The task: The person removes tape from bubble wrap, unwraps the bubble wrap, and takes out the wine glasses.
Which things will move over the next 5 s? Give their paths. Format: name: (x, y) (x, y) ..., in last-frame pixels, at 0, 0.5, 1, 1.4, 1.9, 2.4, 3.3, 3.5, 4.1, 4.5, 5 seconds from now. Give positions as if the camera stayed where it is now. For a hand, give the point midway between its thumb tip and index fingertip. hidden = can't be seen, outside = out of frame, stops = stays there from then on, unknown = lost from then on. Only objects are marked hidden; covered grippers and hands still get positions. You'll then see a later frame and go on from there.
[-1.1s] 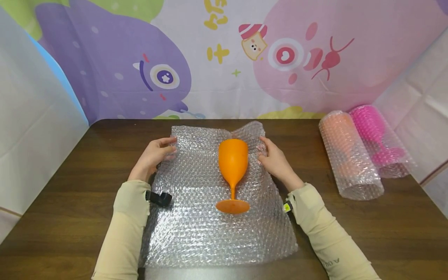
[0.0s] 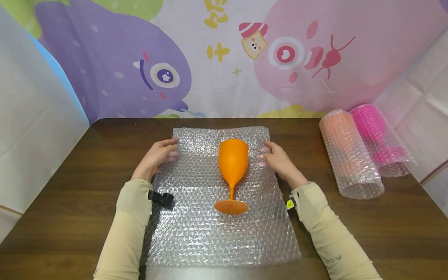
orange wine glass: (233, 170) (233, 170) (233, 170) (233, 170) (233, 170) (233, 170) (233, 170) (234, 171) (234, 171) (232, 168) (210, 149)

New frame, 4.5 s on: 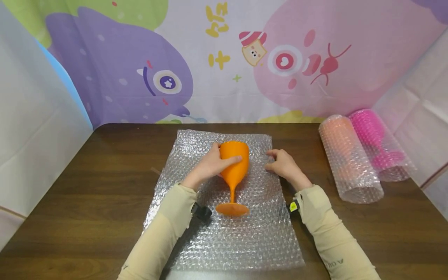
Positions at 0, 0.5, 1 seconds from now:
orange wine glass: (234, 172) (212, 152) (183, 134)
left hand: (229, 151) (207, 133) (174, 118)

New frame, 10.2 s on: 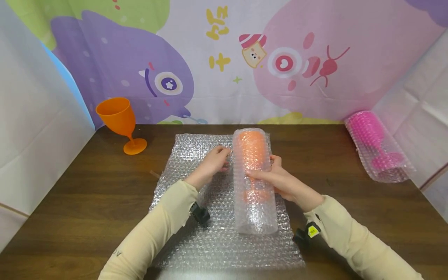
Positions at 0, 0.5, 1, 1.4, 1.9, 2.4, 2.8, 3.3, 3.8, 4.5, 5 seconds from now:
orange wine glass: (254, 162) (244, 165) (243, 169) stops
bubble wrap sheet: (254, 181) (244, 184) (245, 189) stops
left hand: (228, 149) (227, 149) (229, 156) (229, 155) (230, 150) (231, 153) (227, 154) (227, 152) (225, 140) stops
right hand: (256, 163) (246, 164) (245, 168) (249, 152) (246, 152) (245, 152) (244, 152) (244, 152) (246, 153) (239, 147) (240, 148)

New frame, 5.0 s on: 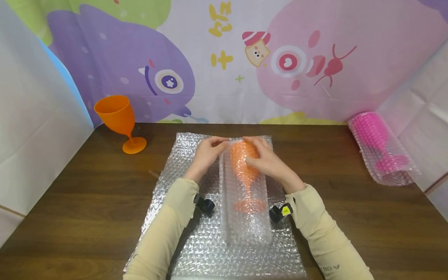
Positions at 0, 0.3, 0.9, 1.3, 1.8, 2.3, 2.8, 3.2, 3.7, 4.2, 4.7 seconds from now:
orange wine glass: (246, 170) (246, 170) (248, 170) (249, 170) (251, 170) (252, 170) (253, 170) (255, 170) (256, 170) stops
left hand: (226, 141) (224, 142) (217, 144) (212, 145) (210, 149) (208, 146) (206, 147) (204, 147) stops
right hand: (242, 148) (239, 148) (243, 151) (245, 150) (248, 149) (251, 149) (255, 149) (257, 148) (258, 148) (258, 150) (261, 148)

